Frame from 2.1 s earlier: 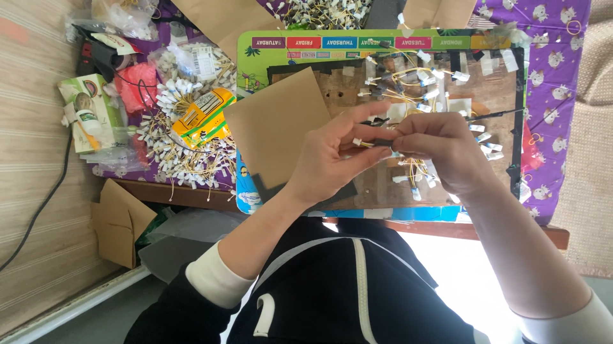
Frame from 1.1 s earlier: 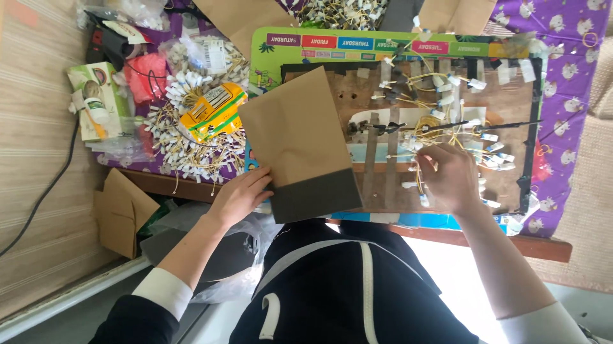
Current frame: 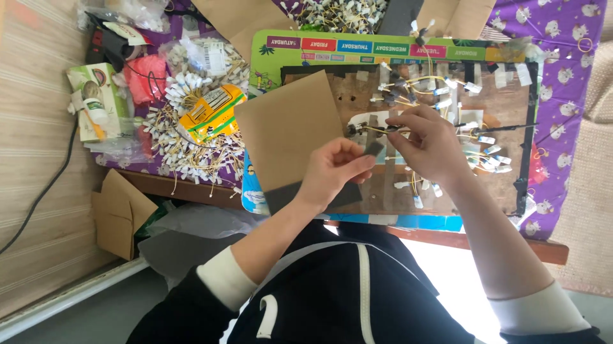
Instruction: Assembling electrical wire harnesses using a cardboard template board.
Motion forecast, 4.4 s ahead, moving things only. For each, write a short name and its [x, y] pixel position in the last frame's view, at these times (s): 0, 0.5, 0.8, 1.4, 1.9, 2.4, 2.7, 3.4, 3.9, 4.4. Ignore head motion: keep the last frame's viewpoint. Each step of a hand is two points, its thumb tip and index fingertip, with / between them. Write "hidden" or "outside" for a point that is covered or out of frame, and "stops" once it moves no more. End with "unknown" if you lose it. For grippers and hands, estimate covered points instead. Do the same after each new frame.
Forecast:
yellow wire with white connectors: [385, 129] [388, 129] [388, 130] [395, 131] [400, 141] [400, 143] [405, 148] hidden hidden hidden
yellow wire with white connectors: hidden hidden hidden hidden hidden hidden hidden hidden [440, 158] [383, 126]
small black foam strip: [373, 151] [378, 135] [379, 135] [385, 129] [393, 140] [396, 143] [399, 149] hidden hidden hidden
left hand: [375, 161]/[364, 156] [384, 139]/[372, 144] [388, 141]/[375, 147] [378, 133]/[382, 163] [400, 154]/[397, 117] [401, 156]/[392, 83] [401, 150]/[424, 125] [274, 200]/[278, 180] [276, 207]/[267, 204] [274, 206]/[259, 204]
right hand: [394, 136]/[389, 123] [396, 134]/[391, 124] [397, 134]/[392, 126] [402, 125]/[398, 124] [410, 138]/[407, 140] [412, 145]/[410, 149] [404, 147]/[400, 160] [413, 175]/[418, 178] [447, 167]/[441, 158] [390, 126]/[383, 113]

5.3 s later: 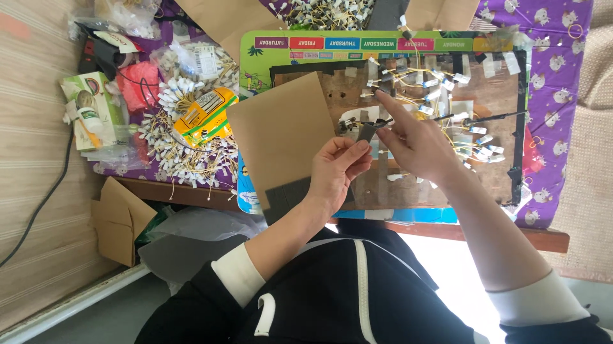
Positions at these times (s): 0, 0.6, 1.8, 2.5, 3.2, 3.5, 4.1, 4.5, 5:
yellow wire with white connectors: [375, 125] [375, 124] [389, 137] [390, 140] [397, 143] [394, 68] hidden hidden hidden
yellow wire with white connectors: hidden hidden hidden hidden hidden hidden hidden [433, 152] [372, 123]
small black foam strip: [365, 135] [364, 133] [385, 140] [383, 133] [393, 142] hidden hidden hidden hidden
left hand: [365, 143]/[357, 146] [365, 141]/[357, 145] [381, 132]/[389, 122] [355, 109]/[374, 100] [400, 152]/[402, 110] [395, 79]/[399, 76] [318, 182]/[324, 168] [337, 181]/[344, 169] [345, 198]/[344, 178]
right hand: [386, 131]/[378, 94] [384, 129]/[376, 97] [392, 131]/[389, 132] [399, 135]/[393, 134] [407, 141]/[400, 150] [477, 99]/[472, 86] [426, 155]/[427, 154] [435, 157]/[434, 156] [374, 121]/[369, 119]

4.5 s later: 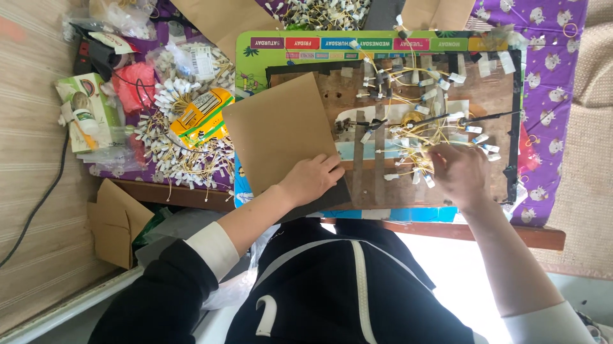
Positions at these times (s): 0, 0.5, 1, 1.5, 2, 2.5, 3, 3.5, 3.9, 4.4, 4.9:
yellow wire with white connectors: [429, 151] [368, 123] [362, 120] [370, 122] [369, 122] [371, 119] [375, 130] [377, 133] [377, 141] [401, 69] hidden
small black foam strip: hidden [340, 188] [363, 166] [364, 132] [363, 125] [361, 114] [370, 133] [369, 133] [371, 142] hidden hidden
left hand: [334, 181]/[341, 169] [342, 198]/[341, 177] [365, 175]/[357, 165] [365, 138]/[357, 141] [365, 126]/[355, 136] [337, 110]/[373, 126] [373, 139]/[374, 114] [361, 137]/[364, 96] [374, 147]/[386, 116] [328, 180]/[337, 166] [323, 193]/[326, 183]
right hand: [432, 156]/[430, 155] [370, 121]/[365, 119] [355, 123]/[360, 127] [377, 127]/[370, 109] [380, 126]/[374, 121] [380, 118]/[375, 116] [385, 123]/[383, 124] [387, 133]/[386, 137] [380, 137]/[377, 145] [424, 69]/[413, 71] [422, 142]/[419, 137]

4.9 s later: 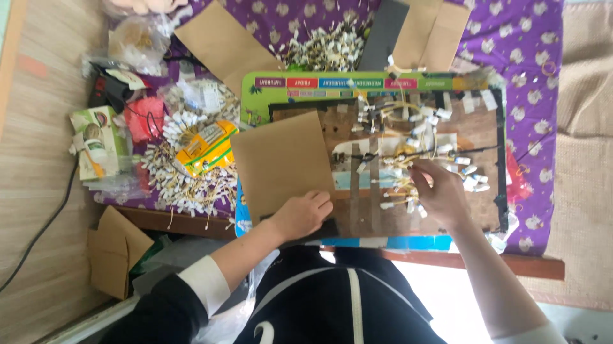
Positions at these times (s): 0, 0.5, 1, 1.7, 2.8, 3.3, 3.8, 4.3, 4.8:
yellow wire with white connectors: [412, 168] [359, 152] [354, 150] [363, 153] [368, 162] [369, 164] [388, 112] hidden hidden
yellow wire with white connectors: hidden hidden hidden hidden hidden hidden hidden [403, 164] [380, 155]
small black foam strip: hidden [338, 215] [346, 185] [356, 160] [363, 161] [363, 163] hidden hidden hidden
left hand: [321, 220]/[324, 210] [338, 219]/[328, 211] [354, 194]/[340, 191] [357, 164]/[350, 171] [371, 170]/[364, 144] [368, 172]/[367, 131] [343, 151]/[354, 125] [312, 216]/[319, 203] [318, 225]/[319, 208]
right hand: [413, 172]/[410, 168] [355, 150]/[352, 150] [357, 153]/[355, 153] [370, 159]/[364, 150] [376, 163]/[374, 163] [378, 167]/[377, 168] [398, 110]/[395, 111] [402, 175]/[402, 172] [387, 157]/[384, 153]

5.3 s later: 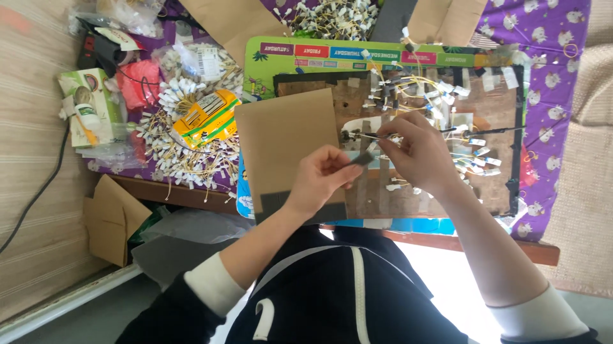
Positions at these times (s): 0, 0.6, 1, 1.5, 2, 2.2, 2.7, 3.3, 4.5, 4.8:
yellow wire with white connectors: [375, 137] [378, 136] [388, 134] [390, 146] [393, 148] [400, 152] [389, 85] hidden hidden hidden
yellow wire with white connectors: hidden hidden hidden hidden hidden hidden hidden [420, 162] [379, 135] [378, 136]
small black foam strip: [363, 159] [371, 140] [375, 135] [384, 147] [391, 145] [396, 152] hidden hidden hidden hidden
left hand: [364, 170]/[351, 166] [376, 146]/[363, 152] [363, 145]/[383, 154] [390, 162]/[383, 131] [390, 162]/[389, 101] [403, 163]/[411, 107] [369, 90]/[376, 77] [306, 205]/[315, 190] [374, 151]/[365, 155] [377, 140]/[364, 152]
right hand: [386, 142]/[381, 134] [388, 141]/[383, 132] [395, 128]/[391, 128] [401, 144]/[399, 147] [409, 152]/[404, 155] [406, 155]/[400, 162] [459, 121]/[451, 122] [408, 160]/[405, 163] [390, 141]/[382, 132] [389, 140]/[384, 136]

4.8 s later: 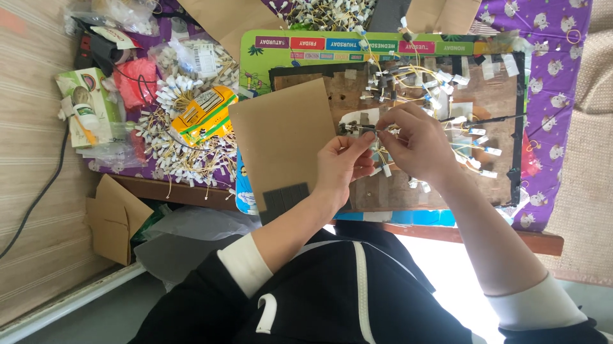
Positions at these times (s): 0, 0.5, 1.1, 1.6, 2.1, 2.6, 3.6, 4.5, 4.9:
yellow wire with white connectors: [374, 129] [373, 140] [374, 145] [381, 154] hidden hidden hidden hidden hidden
yellow wire with white connectors: hidden hidden hidden hidden [387, 181] [401, 149] [375, 132] [382, 139] [383, 140]
small black foam strip: [366, 133] [368, 126] [369, 138] [373, 154] hidden hidden hidden hidden hidden
small black foam strip: hidden hidden hidden hidden hidden hidden [367, 136] [376, 130] [379, 139]
left hand: [372, 133]/[360, 146] [331, 100]/[379, 126] [349, 117]/[364, 108] [382, 158]/[396, 136] [313, 177]/[318, 164] [298, 202]/[303, 192] [369, 143]/[359, 147] [345, 100]/[381, 123] [388, 150]/[375, 115]
right hand: [385, 133]/[379, 129] [385, 136]/[381, 137] [385, 145]/[384, 145] [381, 159]/[375, 168] [386, 187]/[388, 183] [397, 146]/[395, 149] [383, 138]/[376, 102] [397, 137]/[391, 140] [397, 141]/[393, 145]

